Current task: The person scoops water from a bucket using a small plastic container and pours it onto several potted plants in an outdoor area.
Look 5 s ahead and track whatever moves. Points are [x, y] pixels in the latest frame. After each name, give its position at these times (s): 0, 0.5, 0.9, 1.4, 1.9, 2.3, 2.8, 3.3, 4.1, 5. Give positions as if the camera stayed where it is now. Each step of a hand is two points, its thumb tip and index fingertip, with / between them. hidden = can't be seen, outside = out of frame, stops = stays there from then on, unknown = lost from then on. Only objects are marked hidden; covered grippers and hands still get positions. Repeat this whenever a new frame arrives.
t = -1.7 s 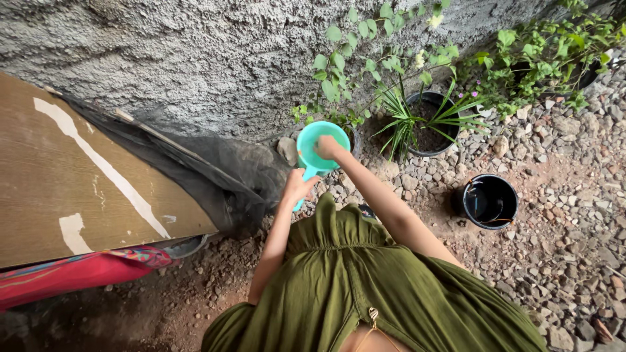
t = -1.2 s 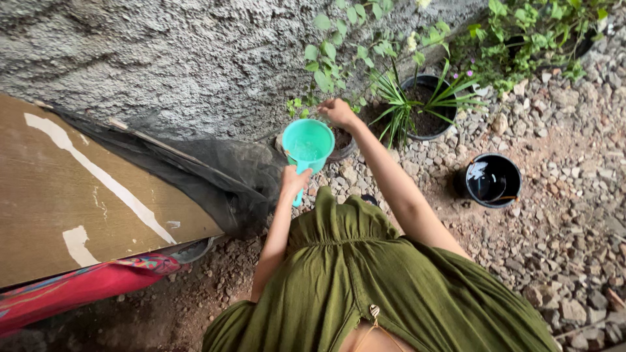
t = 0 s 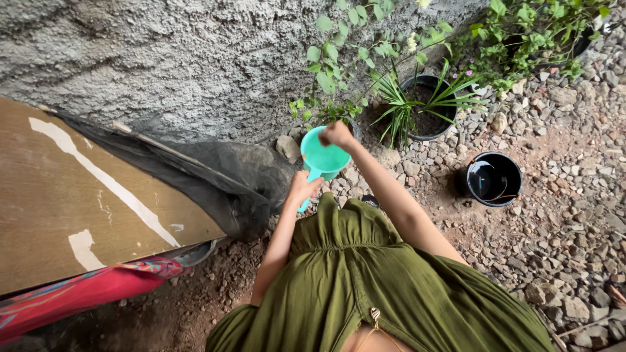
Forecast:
turquoise plastic water dipper: [325, 155] [315, 148] [329, 144] [316, 144] [327, 144] [329, 146] [320, 143] [361, 149] [470, 168] [515, 164]
left hand: [322, 180]/[317, 181] [315, 172]/[312, 175] [325, 171]/[318, 174] [318, 166]/[313, 171] [323, 170]/[319, 172] [327, 171]/[321, 175] [322, 168]/[318, 172] [354, 174]/[349, 177] [453, 191]/[444, 190] [497, 189]/[487, 188]
right hand: [319, 132]/[321, 138] [335, 111]/[334, 109] [320, 149]/[326, 146] [333, 113]/[332, 111] [318, 133]/[319, 129] [324, 131]/[322, 138] [346, 120]/[344, 120] [367, 134]/[366, 132] [449, 164]/[453, 159] [484, 167]/[487, 169]

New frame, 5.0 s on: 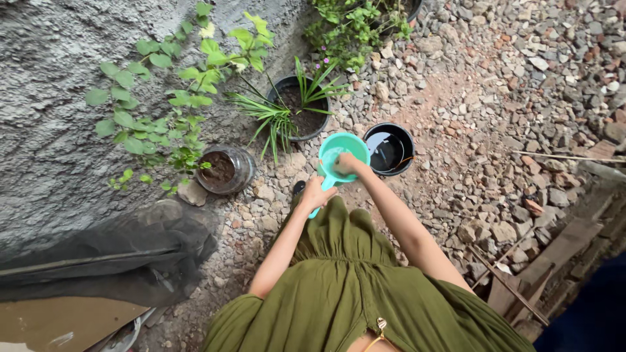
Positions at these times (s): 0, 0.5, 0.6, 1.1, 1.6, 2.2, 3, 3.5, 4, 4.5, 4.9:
turquoise plastic water dipper: [342, 160] [311, 140] [305, 135] [301, 127] [289, 113] [304, 91] [287, 109] [310, 102] [316, 104] [318, 102] [316, 119]
left hand: [335, 190]/[328, 191] [307, 164]/[302, 168] [301, 159]/[296, 163] [295, 154]/[289, 156] [293, 139]/[290, 143] [311, 120]/[306, 125] [299, 129]/[299, 133] [313, 131]/[309, 134] [313, 131]/[310, 132] [312, 136]/[308, 136] [310, 146]/[308, 145]
right hand: [330, 167]/[336, 165] [299, 96]/[296, 91] [298, 90]/[296, 86] [291, 129]/[296, 130] [279, 80]/[283, 84] [295, 108]/[294, 101] [294, 73]/[295, 72] [298, 119]/[302, 115] [299, 83]/[301, 90] [304, 102]/[308, 101] [299, 93]/[302, 104]

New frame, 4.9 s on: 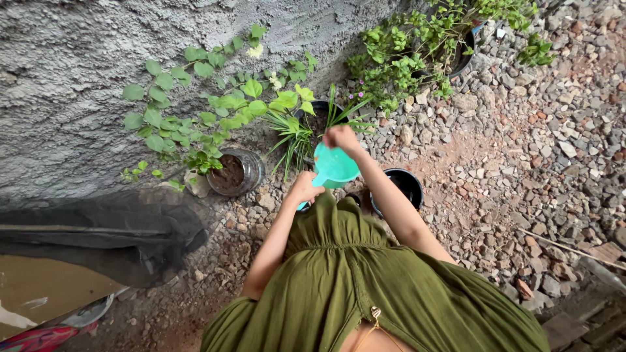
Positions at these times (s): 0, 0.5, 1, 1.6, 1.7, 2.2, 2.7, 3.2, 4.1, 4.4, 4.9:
turquoise plastic water dipper: [335, 165] [325, 168] [321, 171] [317, 176] [319, 175] [318, 173] [318, 174] [321, 176] [326, 171] [316, 171] [320, 174]
left hand: [322, 189]/[320, 187] [311, 194]/[309, 186] [306, 196]/[304, 193] [298, 198]/[297, 197] [299, 198]/[298, 198] [301, 196]/[300, 194] [301, 199]/[298, 194] [304, 196]/[304, 194] [306, 193]/[307, 178] [302, 191]/[303, 185] [302, 195]/[307, 188]
right hand: [325, 134]/[325, 144] [321, 154]/[326, 153] [317, 155]/[316, 163] [317, 150]/[318, 154] [313, 161]/[318, 163] [320, 125]/[320, 122] [321, 153]/[322, 158] [320, 156]/[319, 160] [319, 165]/[327, 168] [321, 132]/[318, 142] [320, 155]/[321, 163]

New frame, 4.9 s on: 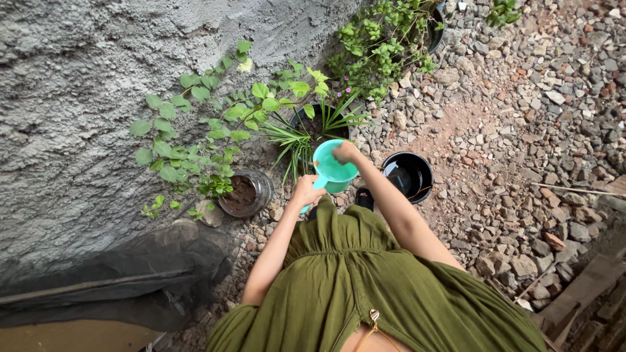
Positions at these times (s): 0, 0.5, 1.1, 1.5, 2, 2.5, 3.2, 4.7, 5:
turquoise plastic water dipper: [335, 166] [334, 170] [339, 167] [337, 170] [333, 165] [349, 154] [347, 147] [382, 130] [379, 137]
left hand: [324, 191]/[326, 183] [323, 194]/[322, 191] [326, 192]/[326, 183] [327, 190]/[326, 184] [323, 189]/[322, 184] [335, 180]/[335, 170] [342, 169]/[340, 165] [381, 158]/[375, 151] [380, 159]/[376, 155]
right hand: [330, 150]/[333, 158] [330, 134]/[326, 138] [331, 151]/[337, 156] [331, 135]/[325, 141] [332, 121]/[327, 127] [337, 160]/[340, 164] [329, 109]/[330, 117] [363, 144]/[366, 142] [355, 117]/[354, 124]

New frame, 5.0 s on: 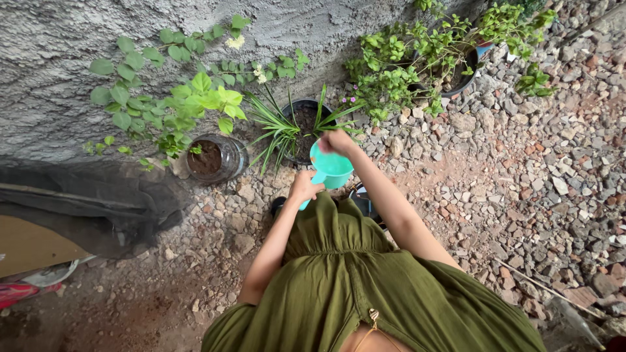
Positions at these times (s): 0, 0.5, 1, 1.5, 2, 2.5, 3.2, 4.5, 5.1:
turquoise plastic water dipper: [332, 163] [324, 163] [326, 163] [320, 159] [347, 154] [375, 138] [392, 104] [446, 88] [533, 83]
left hand: [323, 185]/[323, 179] [316, 187]/[314, 185] [319, 188]/[318, 182] [312, 186]/[313, 180] [335, 179]/[337, 167] [359, 162]/[360, 153] [373, 125]/[377, 114] [423, 99]/[423, 97] [513, 101]/[512, 96]
right hand: [322, 133]/[319, 140] [317, 129]/[320, 136] [315, 142]/[316, 150] [309, 147]/[315, 147] [350, 130]/[352, 130] [394, 121]/[391, 123] [402, 95]/[403, 99] [455, 85]/[454, 89] [534, 77]/[532, 80]

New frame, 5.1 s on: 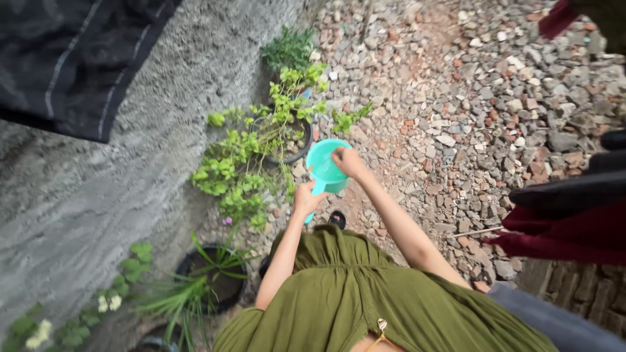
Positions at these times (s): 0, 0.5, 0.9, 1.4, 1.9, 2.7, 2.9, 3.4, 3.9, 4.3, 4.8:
turquoise plastic water dipper: [329, 166] [338, 161] [328, 160] [310, 162] [297, 160] [307, 133] [312, 129] [326, 110] [323, 118] [322, 119] [326, 113]
left hand: [326, 193]/[324, 185] [337, 187]/[335, 184] [328, 187]/[325, 183] [308, 192]/[305, 185] [291, 191]/[283, 177] [312, 157]/[304, 151] [319, 152]/[316, 147] [340, 134]/[332, 130] [338, 137]/[332, 136] [337, 139]/[327, 136] [338, 137]/[323, 132]
right hand: [330, 154]/[332, 152] [336, 157]/[338, 154] [326, 156]/[328, 153] [301, 165]/[307, 160] [288, 162]/[296, 157] [269, 103]/[271, 113] [270, 94]/[269, 96] [313, 131]/[315, 129] [283, 98]/[284, 101] [302, 115]/[309, 120] [318, 133]/[323, 135]

